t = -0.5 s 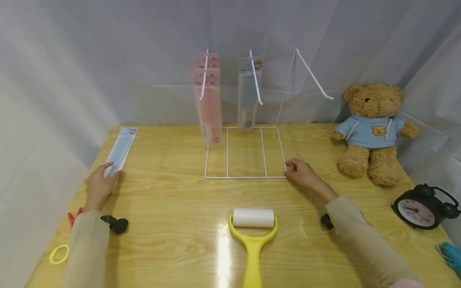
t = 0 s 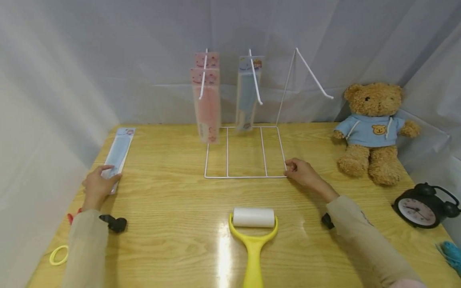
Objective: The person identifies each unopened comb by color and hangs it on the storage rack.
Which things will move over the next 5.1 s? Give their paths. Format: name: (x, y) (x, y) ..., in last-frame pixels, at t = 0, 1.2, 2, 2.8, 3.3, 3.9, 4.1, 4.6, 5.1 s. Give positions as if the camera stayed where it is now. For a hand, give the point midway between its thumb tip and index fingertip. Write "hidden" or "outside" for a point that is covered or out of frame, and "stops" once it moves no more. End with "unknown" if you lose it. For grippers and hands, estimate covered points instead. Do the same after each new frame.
packaged blue comb: (118, 157) (135, 142) (174, 134) (228, 141) (253, 142) (253, 144) (253, 142) (251, 127) (251, 115)
left hand: (115, 169) (136, 154) (174, 152) (215, 159) (235, 159) (236, 158) (237, 155) (236, 138) (238, 126)

